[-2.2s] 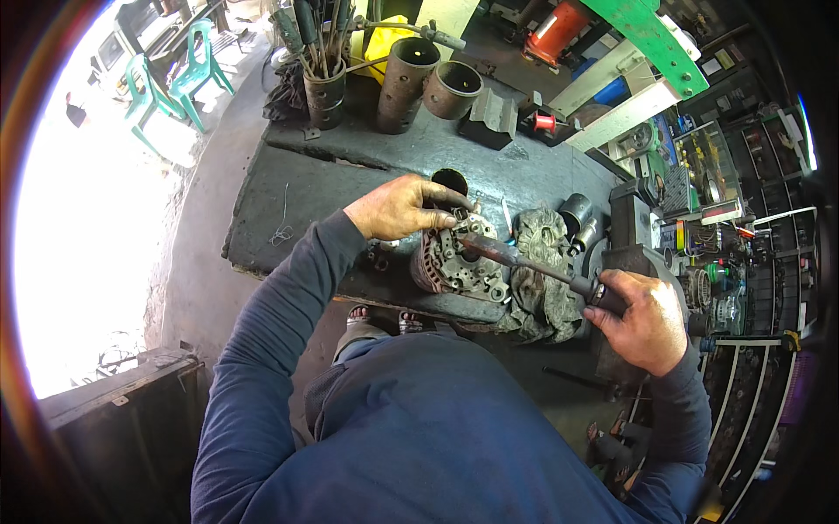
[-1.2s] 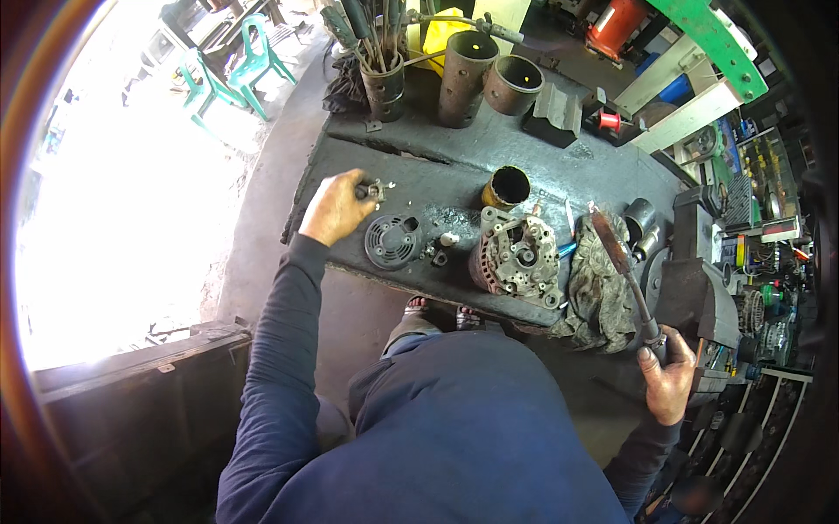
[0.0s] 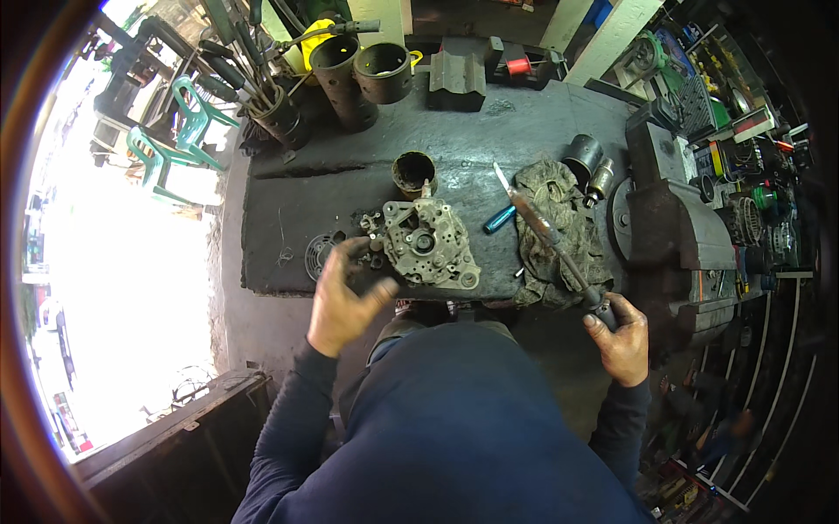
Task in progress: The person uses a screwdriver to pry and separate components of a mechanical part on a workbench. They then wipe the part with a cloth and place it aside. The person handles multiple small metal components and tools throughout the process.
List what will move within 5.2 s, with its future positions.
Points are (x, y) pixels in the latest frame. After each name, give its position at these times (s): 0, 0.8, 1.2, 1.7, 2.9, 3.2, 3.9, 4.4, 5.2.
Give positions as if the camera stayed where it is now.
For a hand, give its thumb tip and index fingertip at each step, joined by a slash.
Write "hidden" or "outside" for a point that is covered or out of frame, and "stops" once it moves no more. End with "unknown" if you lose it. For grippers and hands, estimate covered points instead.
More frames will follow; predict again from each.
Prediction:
large soldering iron with black handle: (564, 258) (547, 263) (545, 262) (555, 229) (548, 235) (553, 239) (556, 245) (554, 249) (556, 258)
left hand: (393, 285)/(359, 240) (425, 288)/(416, 201) (416, 278)/(434, 190) (413, 275)/(434, 190) (461, 287)/(382, 206) (421, 272)/(447, 191) (417, 270)/(450, 196) (413, 268)/(443, 196) (404, 269)/(442, 194)
right hand: (583, 317)/(597, 298) (589, 307)/(607, 273) (589, 303)/(602, 270) (613, 252)/(616, 219) (615, 260)/(612, 225) (614, 272)/(615, 236) (611, 280)/(616, 245) (606, 285)/(612, 252) (602, 296)/(610, 262)

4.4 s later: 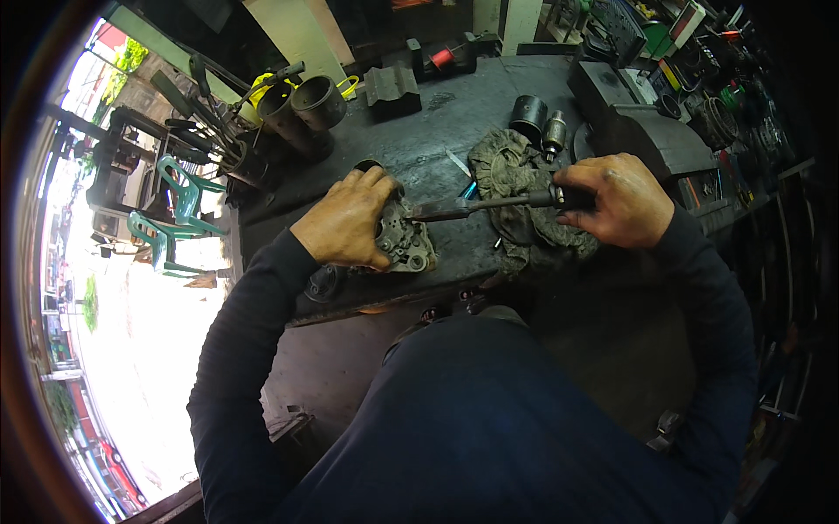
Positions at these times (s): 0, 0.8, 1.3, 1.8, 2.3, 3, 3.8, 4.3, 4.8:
large soldering iron with black handle: (499, 202) (507, 210) (504, 230) (499, 276) (494, 292) (491, 299) (520, 290) (548, 267) (553, 265)
left hand: (381, 261)/(391, 189) (374, 263)/(388, 188) (372, 264)/(383, 186) (369, 267)/(394, 189) (371, 262)/(395, 188) (379, 258)/(397, 190) (347, 247)/(393, 159) (358, 260)/(399, 203) (379, 258)/(382, 184)
right hand: (565, 220)/(560, 185) (569, 233)/(565, 197) (564, 253)/(564, 216) (544, 319)/(559, 280) (532, 343)/(553, 310) (524, 361)/(548, 334) (541, 352)/(568, 328) (573, 321)/(591, 299) (579, 313)/(593, 291)

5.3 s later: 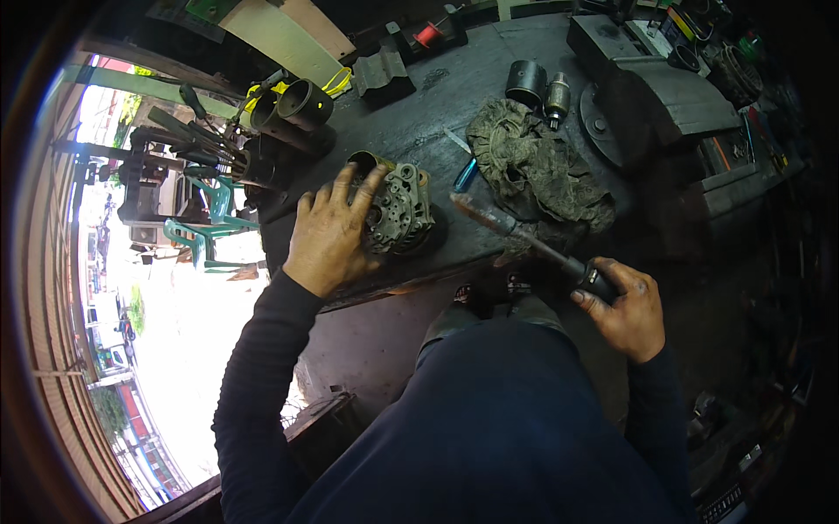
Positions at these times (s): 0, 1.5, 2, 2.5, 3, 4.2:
large soldering iron with black handle: (535, 242) (514, 239) (511, 232) (516, 218) (520, 223) (539, 234)
grey metal alternator: (395, 210) (407, 220) stops
left hand: (377, 254)/(378, 167) (393, 255)/(397, 173) (386, 243)/(404, 171) (371, 251)/(415, 177) (369, 242)/(420, 175) (364, 245)/(413, 177)
right hand: (575, 296)/(590, 265) (560, 285)/(577, 249) (561, 275)/(573, 238) (575, 256)/(582, 216) (574, 266)/(583, 227) (579, 283)/(596, 249)

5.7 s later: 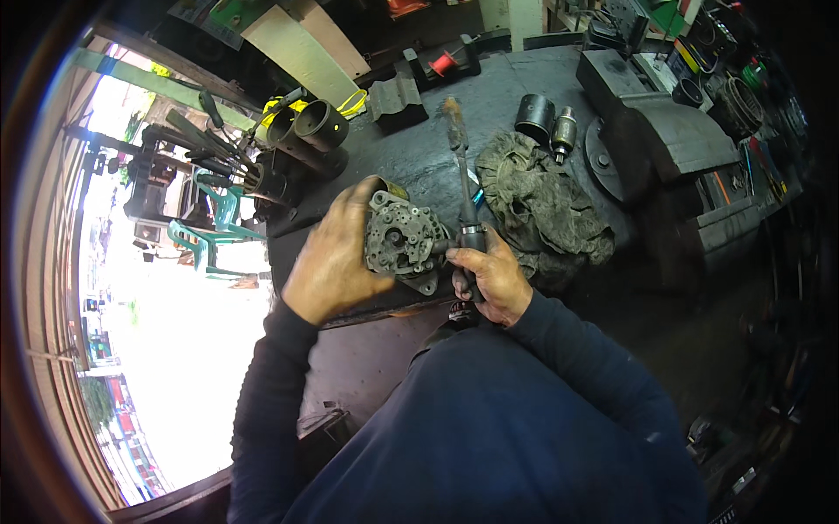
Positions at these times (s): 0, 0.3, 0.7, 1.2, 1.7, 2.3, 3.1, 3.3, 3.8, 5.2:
large soldering iron with black handle: (464, 181) (459, 174) (460, 164) (519, 231) (483, 233) (476, 200) (434, 149) (434, 149) (457, 170) (454, 174)
grey metal alternator: (404, 241) (409, 234) (408, 228) (396, 236) (386, 243) (383, 245) (384, 246) (381, 246) (377, 245) (381, 237)
left hand: (391, 267)/(372, 184) (438, 259)/(363, 202) (433, 256)/(361, 192) (375, 277)/(384, 190) (360, 279)/(374, 188) (369, 278)/(364, 189) (381, 292)/(341, 262) (398, 281)/(341, 266) (411, 256)/(331, 252) (398, 265)/(345, 191)
right hand: (449, 251)/(455, 234) (453, 254)/(453, 230) (466, 255)/(473, 220) (560, 268)/(570, 237) (531, 269)/(544, 236) (536, 213)/(538, 178) (492, 130)/(476, 105) (495, 127)/(480, 105) (513, 140)/(492, 120) (513, 152)/(498, 130)

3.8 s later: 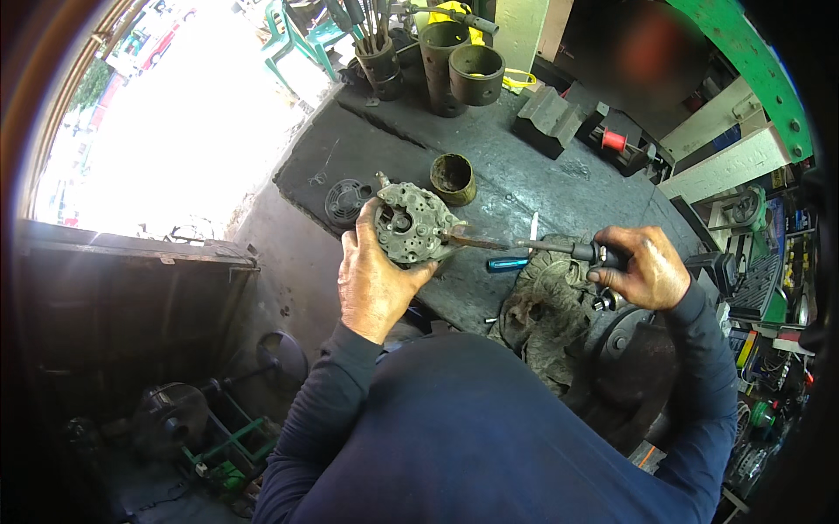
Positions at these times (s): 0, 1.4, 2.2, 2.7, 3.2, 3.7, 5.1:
large soldering iron with black handle: (534, 245) (528, 246) (536, 236) (538, 234) (538, 234) (538, 237) (525, 177)
left hand: (428, 261)/(371, 192) (411, 259)/(438, 160) (414, 264)/(443, 162) (418, 261)/(444, 166) (415, 261)/(446, 168) (416, 263)/(447, 170) (403, 273)/(440, 171)
right hand: (594, 280)/(600, 247) (584, 291)/(595, 259) (603, 274)/(609, 239) (606, 266)/(608, 233) (603, 269)/(607, 238) (600, 273)/(605, 240) (595, 182)/(583, 148)

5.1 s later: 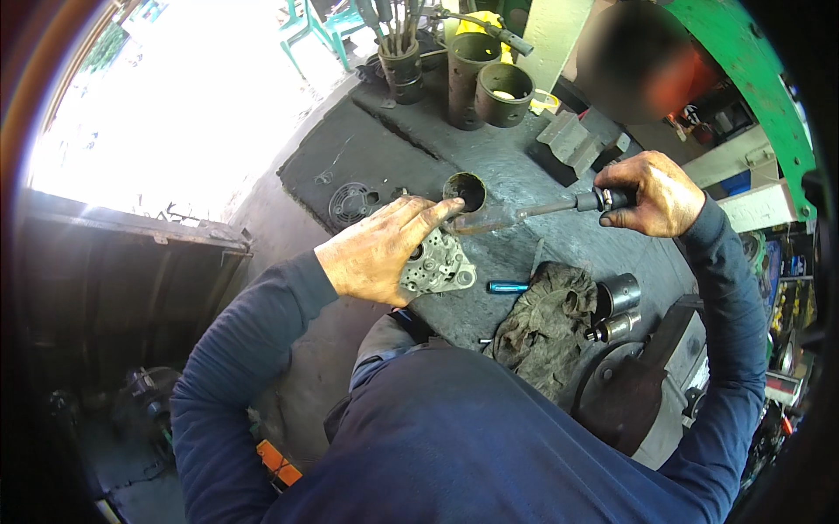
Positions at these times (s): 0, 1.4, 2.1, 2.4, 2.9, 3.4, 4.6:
large soldering iron with black handle: (540, 210) (547, 251) (545, 253) (544, 254) (545, 255) (545, 255) (541, 289)
left hand: (407, 292)/(457, 195) (411, 293)/(408, 247) (414, 293)/(405, 250) (405, 287)/(407, 235) (410, 284)/(431, 199) (418, 289)/(427, 196) (413, 289)/(429, 206)
right hand: (609, 224)/(602, 188) (609, 286)/(612, 247) (608, 285)/(610, 252) (607, 289)/(608, 251) (608, 288)/(610, 254) (608, 290)/(612, 254) (590, 331)/(599, 298)

